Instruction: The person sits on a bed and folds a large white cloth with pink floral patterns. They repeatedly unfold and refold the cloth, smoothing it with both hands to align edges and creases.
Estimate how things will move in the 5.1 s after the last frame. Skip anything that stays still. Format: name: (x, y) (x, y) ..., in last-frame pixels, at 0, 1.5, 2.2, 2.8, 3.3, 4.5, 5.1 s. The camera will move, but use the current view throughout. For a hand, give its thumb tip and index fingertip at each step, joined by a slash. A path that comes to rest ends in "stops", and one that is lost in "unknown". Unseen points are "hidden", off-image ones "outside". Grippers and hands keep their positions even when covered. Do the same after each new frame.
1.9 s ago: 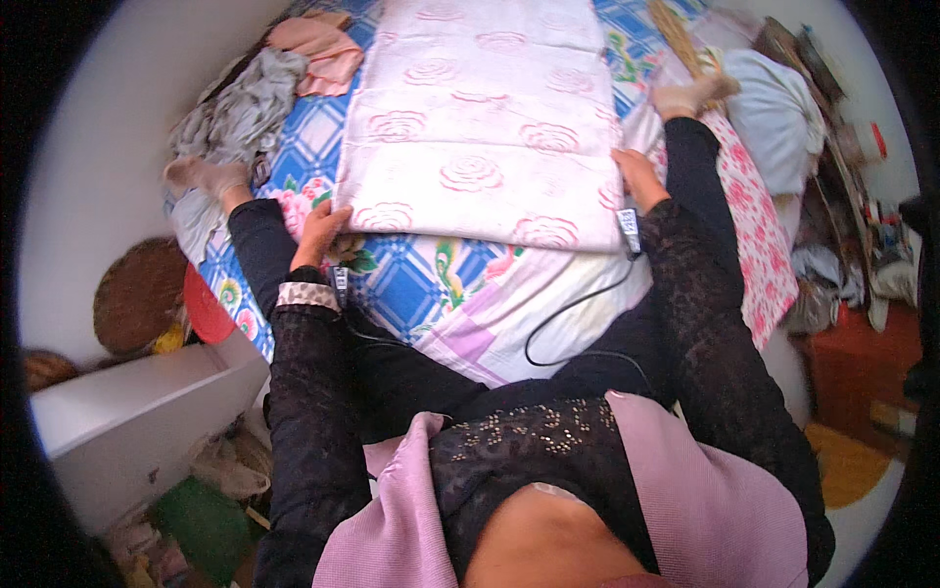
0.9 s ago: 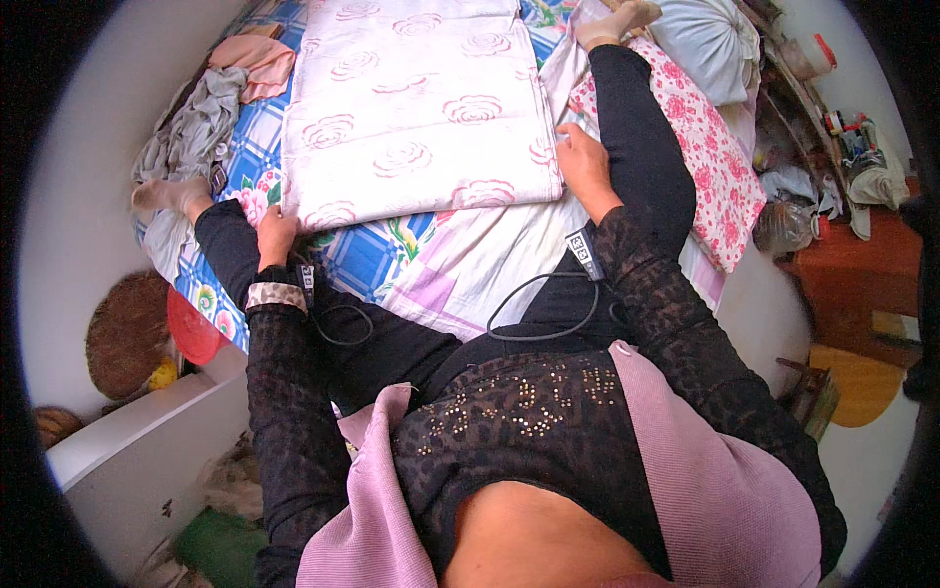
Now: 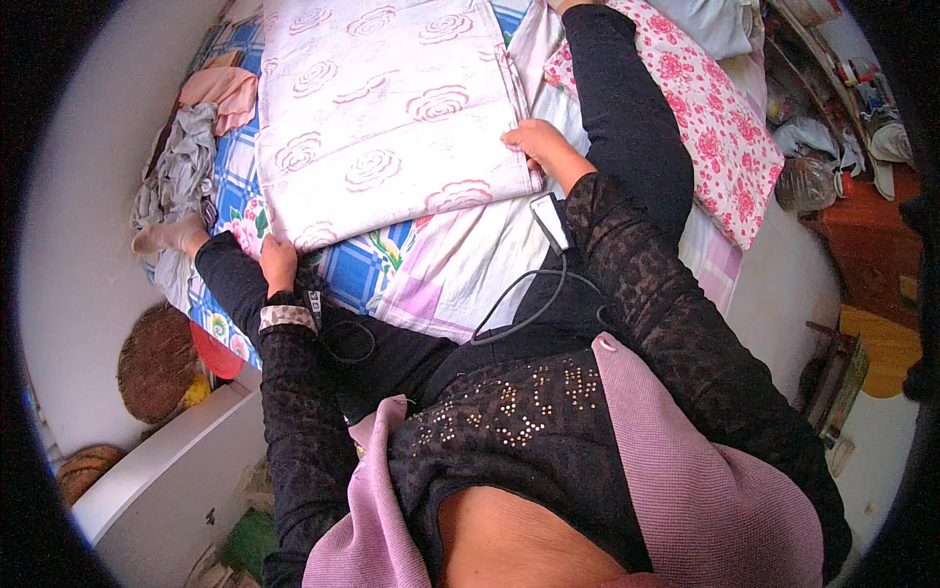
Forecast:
left hand: (282, 239)/(275, 238) (274, 186)/(282, 187) (276, 183)/(279, 181) (277, 179)/(279, 179) (272, 189)/(276, 192) (265, 168)/(267, 172) (280, 214)/(278, 215)
right hand: (503, 139)/(509, 145) (529, 100)/(532, 109) (547, 98)/(546, 103) (539, 99)/(540, 102) (535, 104)/(535, 108) (507, 50)/(509, 59) (514, 141)/(529, 149)

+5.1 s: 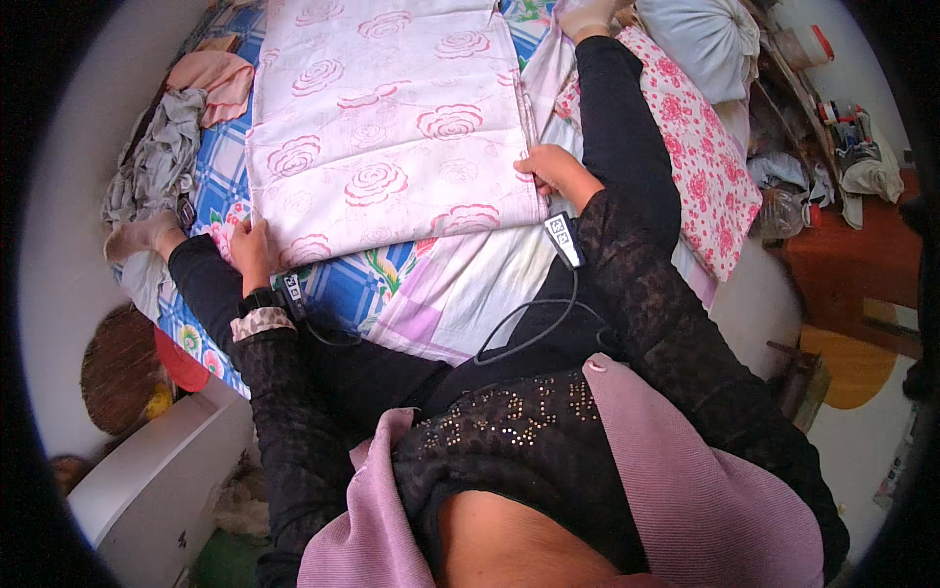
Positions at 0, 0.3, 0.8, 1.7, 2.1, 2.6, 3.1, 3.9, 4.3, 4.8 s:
left hand: (261, 220)/(258, 221) (258, 238)/(261, 236) (257, 239)/(256, 236) (381, 215)/(399, 207) (466, 180)/(492, 183) (460, 172)/(478, 170) (456, 162)/(474, 161) (484, 210)/(488, 211) (500, 213)/(507, 216) (513, 210)/(520, 187)
right hand: (516, 167)/(528, 177) (521, 202)/(527, 197) (522, 211)/(536, 208) (522, 214)/(530, 216) (525, 214)/(529, 215) (525, 201)/(537, 187) (528, 187)/(527, 188) (538, 169)/(542, 170) (517, 197)/(534, 205) (531, 195)/(540, 206)

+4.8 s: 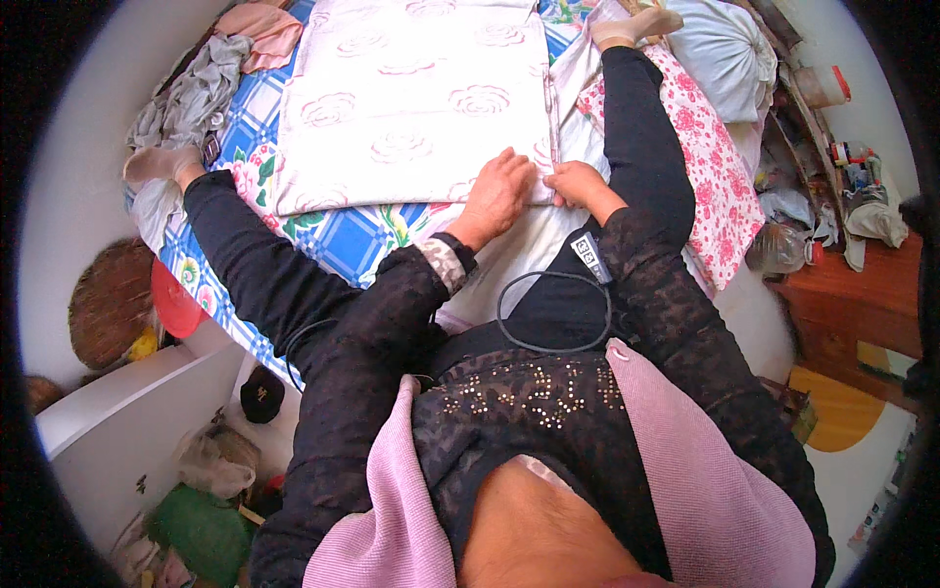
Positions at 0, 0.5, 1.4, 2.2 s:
left hand: (527, 187)/(536, 167) (544, 208)/(546, 175) (546, 211)/(552, 187) (549, 176)/(550, 142)
right hand: (545, 180)/(552, 194) (538, 159)/(549, 177) (534, 126)/(541, 136) (535, 100)/(543, 111)

